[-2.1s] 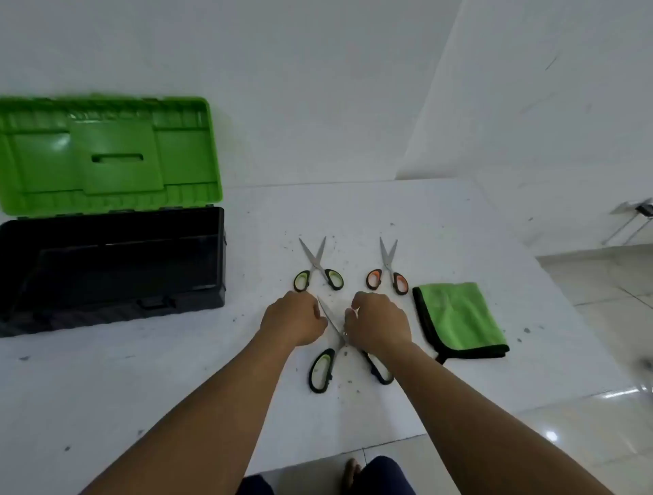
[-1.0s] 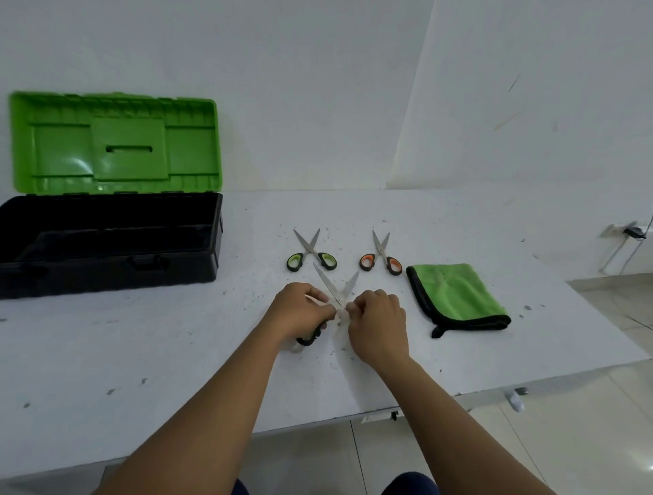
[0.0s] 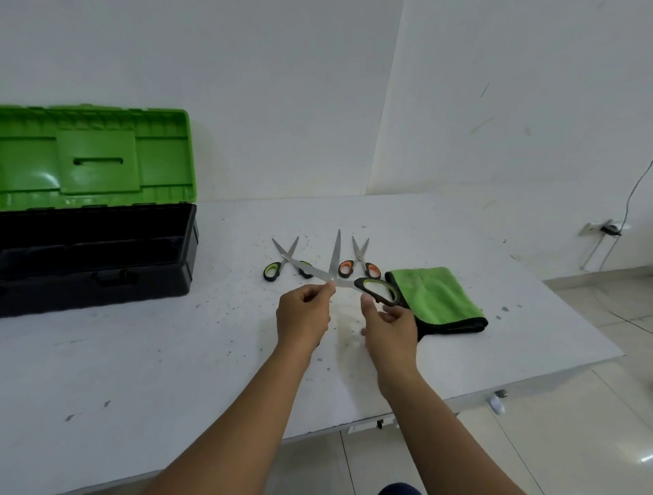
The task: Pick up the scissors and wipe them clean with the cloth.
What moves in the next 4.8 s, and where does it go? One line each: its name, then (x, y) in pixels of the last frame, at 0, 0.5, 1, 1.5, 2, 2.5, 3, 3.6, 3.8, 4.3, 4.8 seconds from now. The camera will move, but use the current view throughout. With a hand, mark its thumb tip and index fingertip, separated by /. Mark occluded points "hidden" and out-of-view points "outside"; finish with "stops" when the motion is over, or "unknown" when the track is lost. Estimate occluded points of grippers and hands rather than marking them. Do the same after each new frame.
large scissors with black and green handles: (334, 280) (401, 287) (458, 274) (438, 281) (372, 289) (341, 294) (324, 294) (334, 296) (335, 292) (339, 295) (343, 295)
green cloth with black trim: (437, 299) (437, 299) (424, 295) (385, 287) (321, 290) (307, 289) (290, 284) (299, 284) (301, 280) (305, 284) (311, 281)
left hand: (330, 280)/(336, 296) (363, 289)/(371, 293) (431, 285)/(395, 286) (373, 266)/(368, 263) (298, 275)/(306, 269) (330, 288)/(326, 294) (303, 278)/(307, 284) (315, 280)/(316, 283) (315, 275)/(315, 278) (324, 283)/(324, 287) (327, 280)/(325, 296)
right hand: (367, 295)/(378, 305) (404, 285)/(392, 290) (459, 271)/(450, 284) (439, 274)/(433, 290) (377, 284)/(360, 297) (340, 288)/(327, 308) (340, 290)/(340, 296) (335, 283)/(326, 293) (335, 279)/(328, 287) (342, 285)/(334, 292) (345, 284)/(336, 293)

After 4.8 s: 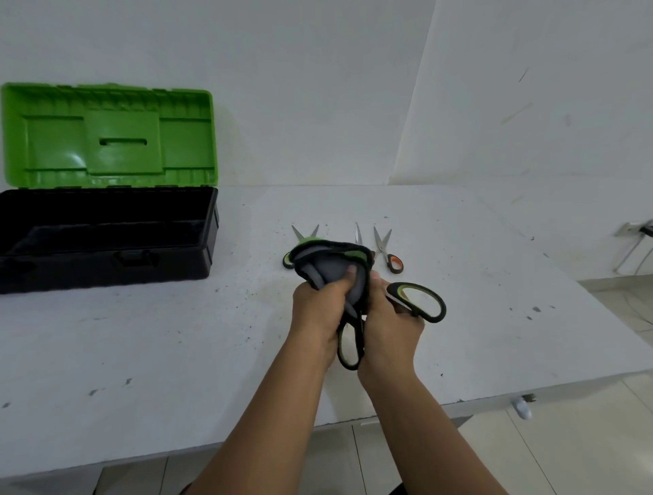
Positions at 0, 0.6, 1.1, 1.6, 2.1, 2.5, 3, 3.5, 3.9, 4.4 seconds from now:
large scissors with black and green handles: (367, 286) (355, 289) (370, 287) (361, 288) (363, 292) (377, 292) (361, 293) (389, 292) (371, 292) (365, 293)
green cloth with black trim: (333, 270) (317, 265) (322, 283) (317, 266) (319, 268) (319, 280) (313, 266) (321, 296) (318, 275) (326, 289)
left hand: (350, 270)/(347, 286) (331, 257)/(332, 261) (334, 266)/(346, 285) (341, 255)/(333, 266) (345, 257)/(333, 269) (333, 258)/(337, 272) (338, 248)/(324, 258) (338, 287)/(346, 283) (337, 273)/(338, 261) (352, 276)/(348, 276)
right hand: (369, 275)/(360, 284) (363, 280)/(350, 292) (378, 279)/(365, 289) (371, 280)/(357, 293) (370, 285)/(359, 295) (387, 284)/(378, 289) (374, 287)/(364, 294) (411, 275)/(387, 303) (392, 268)/(372, 301) (376, 264)/(354, 285)

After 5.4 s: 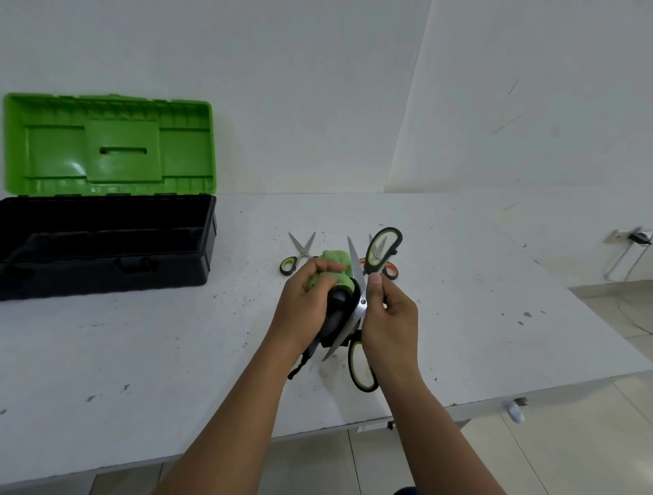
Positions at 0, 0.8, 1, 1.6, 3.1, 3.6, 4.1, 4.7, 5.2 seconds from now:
large scissors with black and green handles: (362, 301) (354, 300) (355, 298) (339, 278) (341, 289) (346, 292) (345, 292) (349, 292) (355, 297)
green cloth with black trim: (334, 298) (335, 300) (339, 296) (325, 288) (326, 297) (325, 293) (323, 293) (322, 283) (313, 279)
left hand: (330, 274)/(343, 268) (344, 266)/(348, 264) (351, 270)/(316, 237) (323, 256)/(291, 241) (328, 264)/(290, 246) (329, 256)/(269, 235) (324, 255)/(270, 237) (323, 246)/(276, 232) (305, 241)/(269, 239)
right hand: (376, 274)/(371, 310) (357, 273)/(331, 281) (360, 281)/(337, 274) (342, 296)/(341, 263) (346, 298)/(348, 255) (347, 297)/(359, 253) (348, 297)/(366, 253) (352, 297)/(364, 254) (358, 300)/(376, 256)

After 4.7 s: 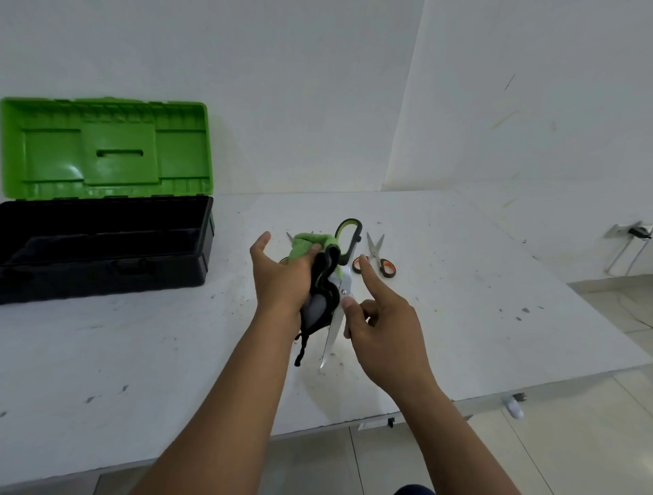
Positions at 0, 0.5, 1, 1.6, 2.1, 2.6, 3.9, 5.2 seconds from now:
large scissors with black and green handles: (345, 290) (351, 295) (354, 284) (352, 294) (360, 289) (358, 302) (346, 296) (349, 302)
green cloth with black trim: (318, 282) (309, 278) (333, 296) (321, 276) (338, 305) (336, 317) (323, 296) (330, 302)
left hand: (319, 245)/(272, 231) (301, 240)/(266, 238) (340, 259)/(295, 238) (317, 240)/(281, 229) (355, 263)/(318, 249) (348, 277)/(309, 266) (324, 256)/(292, 250) (327, 262)/(288, 256)
right hand: (348, 295)/(360, 252) (354, 298)/(372, 254) (353, 290)/(370, 244) (352, 300)/(374, 252) (361, 293)/(384, 253) (356, 307)/(379, 258) (347, 300)/(350, 269) (352, 309)/(353, 275)

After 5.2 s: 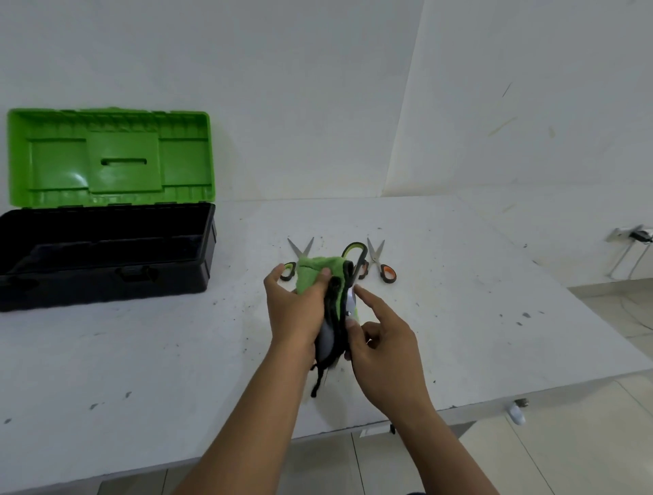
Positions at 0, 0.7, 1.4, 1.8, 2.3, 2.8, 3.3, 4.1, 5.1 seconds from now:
large scissors with black and green handles: (350, 308) (358, 310) (348, 308) (360, 302) (373, 307) (380, 293) (374, 303) (363, 313) (365, 300)
green cloth with black trim: (331, 308) (341, 320) (329, 308) (338, 313) (347, 311) (349, 313) (337, 310) (331, 302) (337, 339)
left hand: (328, 269)/(289, 263) (339, 283)/(317, 274) (323, 267)/(318, 262) (336, 269)/(331, 263) (342, 265)/(335, 262) (344, 267)/(337, 266) (338, 267)/(330, 264) (326, 257)/(296, 257) (358, 301)/(336, 272)
right hand: (352, 315)/(353, 281) (355, 319)/(354, 283) (348, 318)/(347, 281) (359, 310)/(357, 274) (374, 312)/(376, 277) (384, 295)/(392, 262) (377, 304)/(379, 271) (363, 317)/(364, 280) (372, 304)/(355, 307)

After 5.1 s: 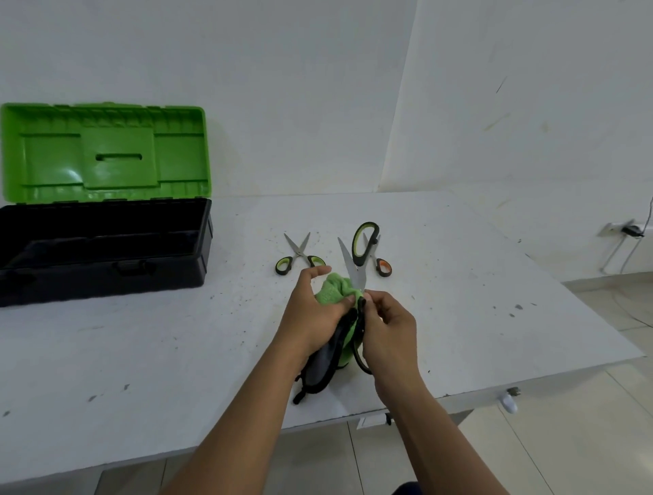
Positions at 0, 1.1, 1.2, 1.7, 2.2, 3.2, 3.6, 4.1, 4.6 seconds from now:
large scissors with black and green handles: (360, 292) (367, 284) (364, 283) (368, 273) (381, 271) (376, 281) (382, 289) (371, 281) (375, 282)
green cloth with black trim: (334, 331) (334, 319) (330, 324) (329, 333) (339, 341) (339, 326) (335, 322) (338, 318) (346, 321)
left hand: (354, 293)/(332, 265) (329, 268)/(344, 278) (317, 248)/(339, 273) (347, 312)/(351, 302) (355, 316)/(361, 293) (375, 287)/(364, 268) (350, 274)/(350, 274) (327, 268)/(357, 283) (372, 290)/(369, 295)
right hand: (367, 296)/(350, 298) (377, 299)/(369, 284) (379, 298)/(371, 283) (380, 293)/(375, 280) (390, 272)/(369, 283) (374, 280)/(364, 297) (391, 270)/(378, 290) (378, 259)/(367, 284) (381, 263)/(363, 280)

